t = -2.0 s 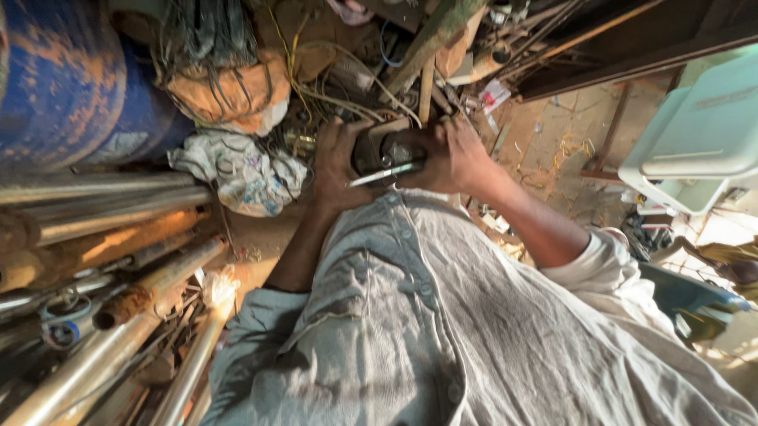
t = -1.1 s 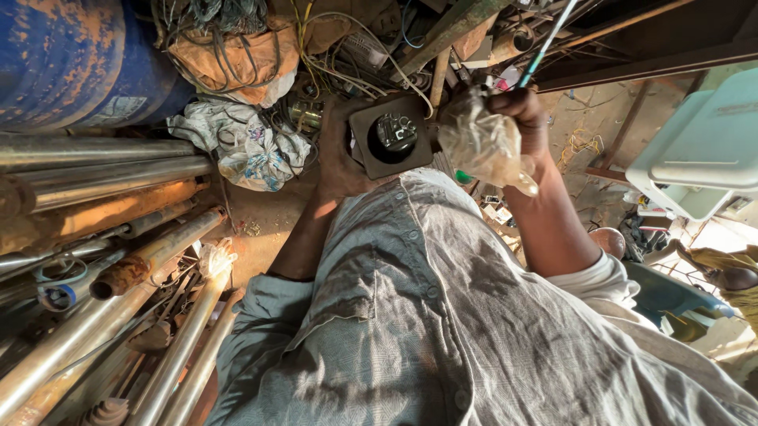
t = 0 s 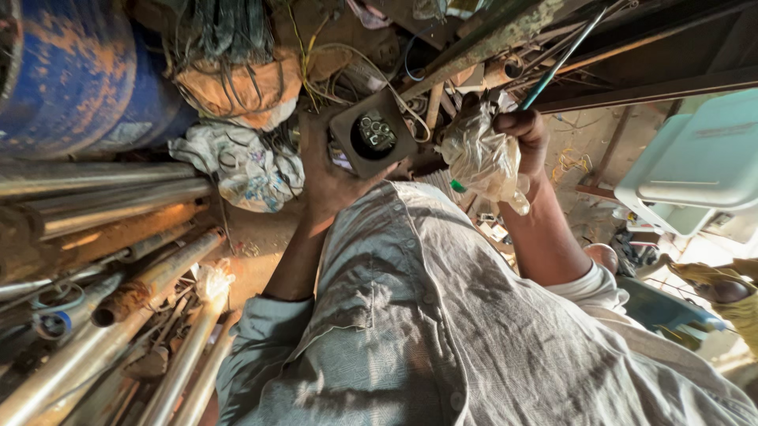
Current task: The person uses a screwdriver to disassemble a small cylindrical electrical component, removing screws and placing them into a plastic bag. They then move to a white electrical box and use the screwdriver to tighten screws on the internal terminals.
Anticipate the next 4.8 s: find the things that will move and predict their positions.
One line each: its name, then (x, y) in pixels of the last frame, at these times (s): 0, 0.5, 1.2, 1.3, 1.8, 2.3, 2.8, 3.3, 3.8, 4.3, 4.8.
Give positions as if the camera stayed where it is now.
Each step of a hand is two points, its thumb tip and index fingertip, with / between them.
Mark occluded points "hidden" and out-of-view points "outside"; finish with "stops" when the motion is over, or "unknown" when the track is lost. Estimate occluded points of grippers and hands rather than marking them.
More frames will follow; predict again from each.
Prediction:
green-handled screwdriver: (547, 78) (544, 148) (567, 130) (570, 135) (577, 143) (494, 164) (552, 151) (465, 170) (470, 164) (475, 155) (424, 151)
clear plastic bag of small parts: (482, 156) (490, 185) (502, 166) (498, 169) (443, 169) (448, 176) (466, 188) (455, 182) (461, 185) (452, 178) (431, 172)
dark square container with round opening: (373, 133) outside hidden hidden hidden hidden hidden hidden hidden hidden hidden
left hand: (396, 165)/(344, 113) outside (419, 123)/(441, 97) (439, 122)/(465, 105) (429, 117)/(461, 124) (437, 127)/(480, 129) (439, 133)/(482, 130) (436, 135)/(476, 131) (441, 152)/(464, 150) (423, 154)/(451, 147) (401, 143)/(425, 144)
right hand: (508, 124)/(479, 123) (513, 162)/(489, 145) (529, 143)/(512, 131) (520, 149)/(509, 131) (506, 170)/(506, 153) (477, 186)/(479, 171) (514, 187)/(519, 174) (468, 201)/(485, 169) (460, 211)/(499, 147) (498, 174)/(486, 166) (435, 177)/(442, 149)

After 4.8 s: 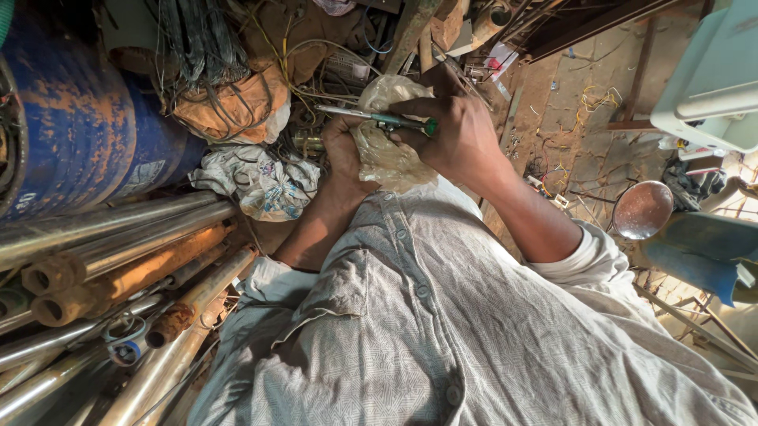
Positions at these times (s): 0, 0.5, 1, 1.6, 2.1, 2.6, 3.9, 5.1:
green-handled screwdriver: (374, 116) (367, 30) (339, 18) (301, 3) (327, 98) (363, 94) (373, 123) (363, 94)
clear plastic bag of small parts: (393, 137) (360, 124) (304, 133) (299, 118) (349, 120) (377, 125) (392, 141) (374, 139)
left hand: (361, 116)/(384, 111) (321, 113)/(348, 98) (263, 124)/(287, 107) (249, 112)/(276, 86) (311, 109)/(335, 95) (334, 118)/(341, 116) (341, 130)/(349, 127) (329, 134)/(347, 116)
right hand: (393, 140)/(392, 109) (366, 101)/(382, 93) outside (296, 46)/outside (366, 113)/(355, 98) (394, 122)/(376, 91) (406, 127)/(402, 113) (383, 119)/(398, 121)

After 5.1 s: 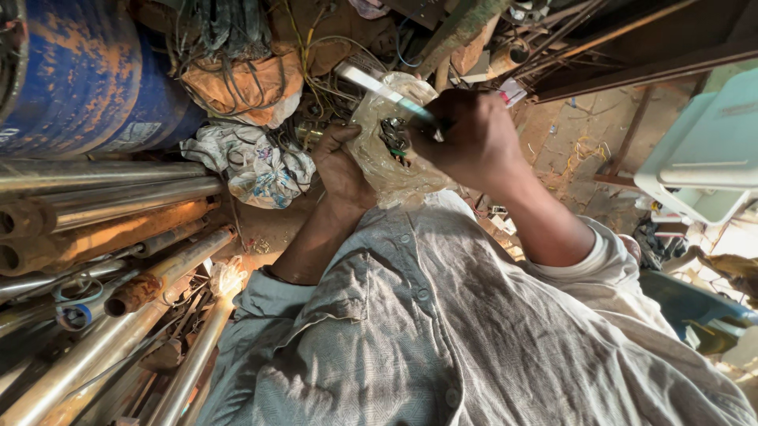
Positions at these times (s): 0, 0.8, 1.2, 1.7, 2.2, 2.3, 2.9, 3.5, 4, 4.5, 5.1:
green-handled screwdriver: (397, 98) (415, 29) outside (448, 67) (429, 142) (438, 117) (376, 137) (437, 108) (444, 66) (479, 109) (521, 98)
clear plastic bag of small parts: (396, 144) (331, 129) (368, 135) (417, 169) (428, 193) (428, 192) (415, 189) (429, 163) (430, 151) (424, 157) (445, 167)
left hand: (351, 131)/(373, 117) (304, 156)/(293, 118) (314, 119)/(341, 106) (375, 143)/(407, 130) (409, 143)/(431, 146) (413, 146)/(434, 148) (399, 154)/(412, 143) (393, 124)/(429, 117) (398, 121)/(437, 107) (399, 114)/(432, 109) (451, 170)/(461, 128)
right hand: (412, 127)/(425, 131) outside (413, 39)/(406, 29) (437, 112)/(431, 101) (436, 159)/(438, 152) (439, 150)/(440, 141) (409, 139)/(413, 131) (445, 121)/(459, 109) (436, 119)/(480, 61) (462, 152)/(464, 152) (474, 150)/(476, 139)

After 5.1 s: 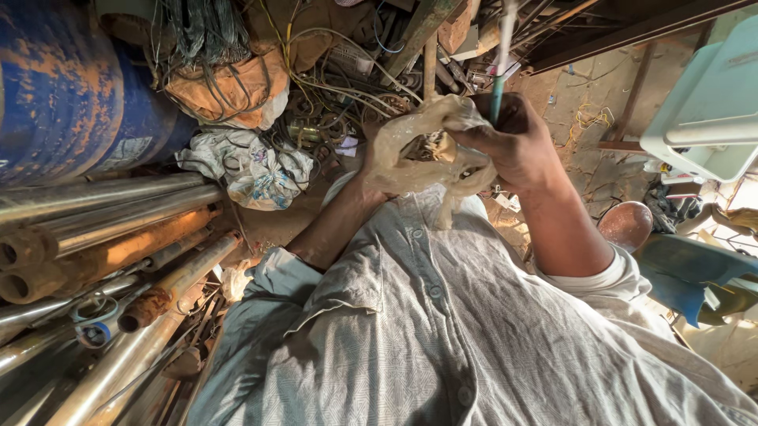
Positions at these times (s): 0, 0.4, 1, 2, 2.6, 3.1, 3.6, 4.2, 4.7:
green-handled screwdriver: (500, 73) (493, 72) (402, 151) (294, 161) outside (379, 5) (364, 75) (429, 25) (396, 61)
clear plastic bag of small parts: (429, 154) (427, 157) (409, 157) (320, 142) (286, 155) (301, 154) (355, 134) (395, 126) (392, 136)
left hand: (437, 157)/(443, 111) (424, 155)/(433, 127) (413, 141)/(428, 130) (351, 130)/(365, 122) (270, 140)/(283, 119) (287, 133)/(300, 110) (357, 120)/(375, 93) (403, 151)/(408, 103) (398, 142)/(409, 104)
right hand: (456, 134)/(457, 122) (465, 156)/(462, 139) (411, 172)/(426, 127) (327, 146)/(328, 141) outside unknown

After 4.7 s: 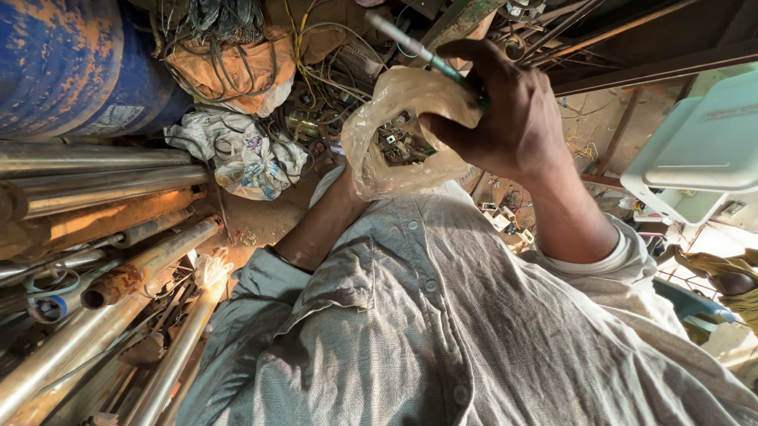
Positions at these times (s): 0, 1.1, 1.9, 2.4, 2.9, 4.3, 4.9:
green-handled screwdriver: (430, 58) (380, 112) (402, 56) (413, 2) outside (439, 96) (363, 195)
clear plastic bag of small parts: (405, 136) (414, 139) (415, 131) (368, 139) (350, 131) (403, 143) (390, 143)
left hand: (411, 143)/(424, 108) (398, 112)/(422, 108) (374, 107)/(396, 94) (344, 115)/(366, 98) (328, 122)/(340, 101) (394, 119)/(415, 117) (380, 131)/(402, 119)
right hand: (426, 117)/(450, 56) (423, 115)/(431, 104) (421, 113)/(428, 97) unknown

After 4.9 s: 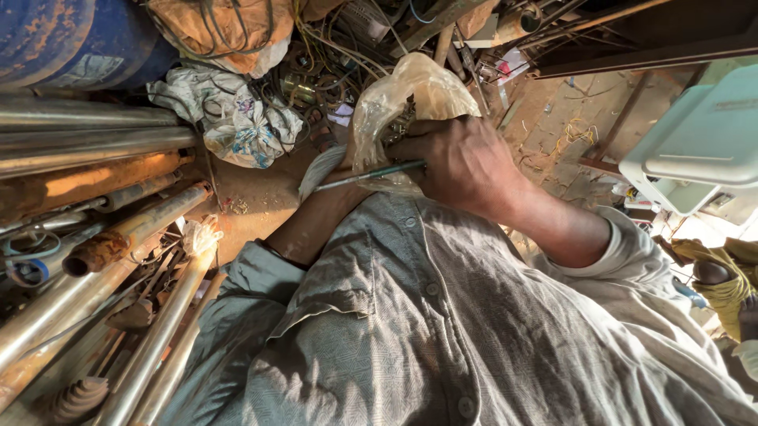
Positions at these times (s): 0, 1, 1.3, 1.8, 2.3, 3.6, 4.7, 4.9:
green-handled screwdriver: (370, 175) (420, 22) outside (447, 61) (478, 53) (382, 105) hidden hidden
clear plastic bag of small parts: (400, 118) (328, 126) (331, 115) (377, 101) (389, 104) (395, 94) (355, 103) (360, 93)
left hand: (390, 104)/(412, 91) (300, 101)/(332, 89) (297, 91)/(327, 76) (323, 83)/(354, 66) (363, 90)/(393, 70) (358, 89)/(397, 72) (287, 84)/(341, 63) (289, 77)/(347, 58)

